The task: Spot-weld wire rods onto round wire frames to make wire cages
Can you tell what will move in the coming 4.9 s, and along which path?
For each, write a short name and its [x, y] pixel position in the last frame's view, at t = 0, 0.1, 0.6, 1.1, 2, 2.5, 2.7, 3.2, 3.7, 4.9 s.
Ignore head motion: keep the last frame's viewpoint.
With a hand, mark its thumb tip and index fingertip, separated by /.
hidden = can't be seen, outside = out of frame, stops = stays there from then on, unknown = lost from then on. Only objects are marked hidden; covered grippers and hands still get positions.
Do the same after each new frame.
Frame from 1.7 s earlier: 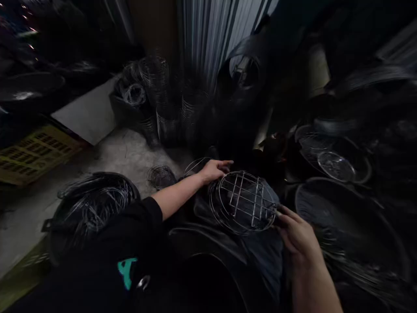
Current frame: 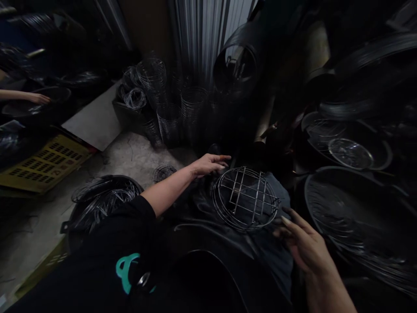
round wire cage frame: [246, 199] [245, 199] [244, 199] [245, 199] [241, 209] [239, 220] stops
left hand: [223, 170]/[230, 158] [228, 172]/[237, 159] [226, 177]/[240, 161] [220, 182]/[239, 162] [222, 197]/[226, 150] [213, 208]/[216, 168] [210, 205]/[210, 161] [217, 208]/[225, 167] [207, 232]/[217, 162] [219, 215]/[232, 173]
right hand: [283, 220]/[283, 208] [278, 217]/[281, 205] [268, 216]/[277, 205] [268, 221]/[280, 205] [258, 189]/[262, 174] [185, 191]/[192, 181] [206, 188]/[209, 174] [215, 194]/[216, 197] [215, 193]/[213, 181] [229, 205]/[225, 194]

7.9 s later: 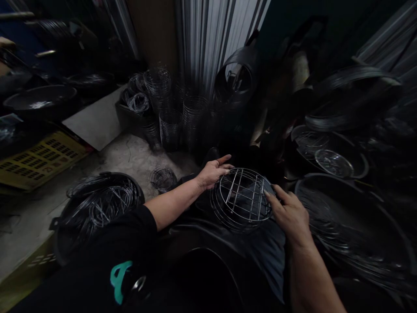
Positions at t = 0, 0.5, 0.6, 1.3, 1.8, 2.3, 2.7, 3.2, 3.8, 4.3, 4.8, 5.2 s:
round wire cage frame: [242, 198] [242, 199] [242, 199] [241, 198] [266, 177] [263, 196] [256, 196] [252, 196] [248, 198] [253, 199] [250, 171] [253, 158]
bunch of short wire rods: hidden hidden hidden hidden hidden outside outside outside outside [336, 282] [290, 208] [283, 187]
left hand: [230, 174]/[230, 157] [229, 174]/[229, 157] [229, 176]/[230, 158] [235, 179]/[230, 160] [244, 166]/[245, 145] [241, 193]/[243, 168] [236, 194]/[237, 169] [233, 196]/[235, 171] [230, 198]/[231, 171] [232, 200]/[236, 171] [230, 186]/[234, 156] [239, 175]/[242, 145]
right hand: [267, 192]/[271, 187] [269, 191]/[270, 185] [268, 194]/[270, 187] [255, 210]/[262, 196] unknown

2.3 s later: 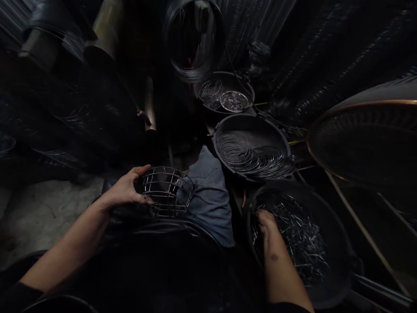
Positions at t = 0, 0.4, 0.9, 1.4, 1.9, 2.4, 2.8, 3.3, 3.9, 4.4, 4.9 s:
round wire cage frame: [167, 191] [165, 193] [162, 195] [161, 198] [165, 197] [146, 184] [146, 166] [141, 161] [139, 145] [140, 132] [139, 127]
bunch of short wire rods: [262, 223] [269, 218] [260, 227] [258, 232] [251, 209] [204, 177] [181, 169] [148, 178] [143, 160] hidden hidden
left hand: [153, 199]/[151, 166] [151, 201]/[149, 170] [149, 206]/[147, 174] [147, 210]/[144, 175] [150, 210]/[147, 173] [132, 204]/[128, 164] [140, 183]/[129, 147] [139, 182]/[127, 147] [140, 167]/[127, 133] [139, 151]/[125, 120] [137, 142]/[124, 114]
right hand: [255, 202]/[257, 203] [264, 217]/[263, 214] [251, 230]/[255, 231] [248, 232]/[251, 234] [253, 207]/[256, 195] [203, 181]/[208, 172] [178, 174]/[183, 162] [147, 175]/[144, 169] [145, 157]/[141, 157] [143, 140]/[141, 140] [142, 132]/[139, 132]

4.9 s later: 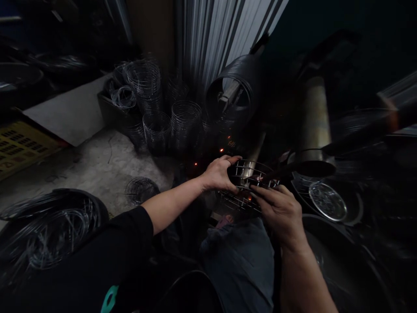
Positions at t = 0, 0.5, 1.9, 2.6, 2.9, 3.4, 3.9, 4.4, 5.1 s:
round wire cage frame: [253, 183] [251, 179] [247, 201] [247, 200] [251, 197] [251, 192] [253, 185] [249, 180] [234, 215]
left hand: [239, 193]/[242, 158] [246, 185]/[243, 150] [230, 213]/[234, 175] [230, 211]/[235, 174] [233, 207]/[237, 171] [237, 202]/[239, 166] [240, 192]/[240, 157] [231, 195]/[225, 155] [220, 225]/[226, 185]
right hand: [255, 193]/[250, 188] [264, 209]/[264, 200] [251, 220]/[245, 211] [249, 213]/[243, 206] [251, 211]/[246, 204] [255, 201]/[250, 196] [274, 201]/[277, 189] [242, 230]/[244, 212] [230, 231]/[224, 222]

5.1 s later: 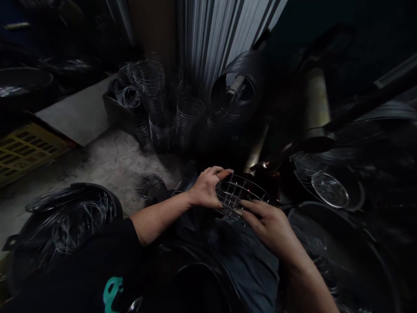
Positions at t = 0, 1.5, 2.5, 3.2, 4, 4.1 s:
round wire cage frame: [243, 197] [257, 168] [242, 193] [256, 178] [257, 173] [258, 172]
left hand: [230, 206]/[235, 171] [248, 176]/[244, 145] [227, 203]/[233, 168] [239, 190]/[244, 156] [242, 178]/[244, 147] [242, 178]/[245, 147]
right hand: [240, 210]/[234, 203] [276, 183]/[277, 172] [244, 206]/[238, 198] [261, 192]/[256, 186] unknown

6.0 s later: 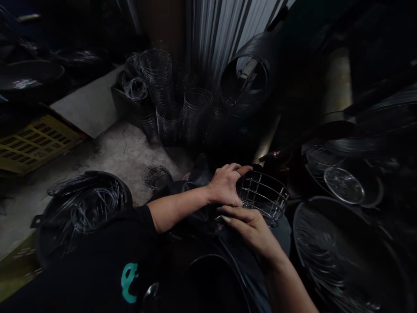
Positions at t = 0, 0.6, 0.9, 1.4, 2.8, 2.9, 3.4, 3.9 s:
round wire cage frame: [262, 197] [251, 191] [251, 192] [253, 198] [267, 160] [267, 160] [268, 157] [254, 168]
bunch of short wire rods: [222, 217] [229, 212] [234, 213] [248, 208] hidden hidden hidden hidden
left hand: [243, 204]/[254, 168] [239, 202]/[244, 167] [240, 203]/[244, 167] [244, 207]/[248, 171] [257, 169]/[259, 139] [256, 167]/[259, 137] [256, 163]/[255, 129] [238, 179]/[238, 143]
right hand: [226, 218]/[217, 213] [239, 218]/[230, 205] [240, 219]/[232, 204] [250, 211]/[243, 207] [275, 167]/[267, 164] [275, 165]/[267, 162] [272, 189]/[270, 178] [253, 204]/[244, 189]

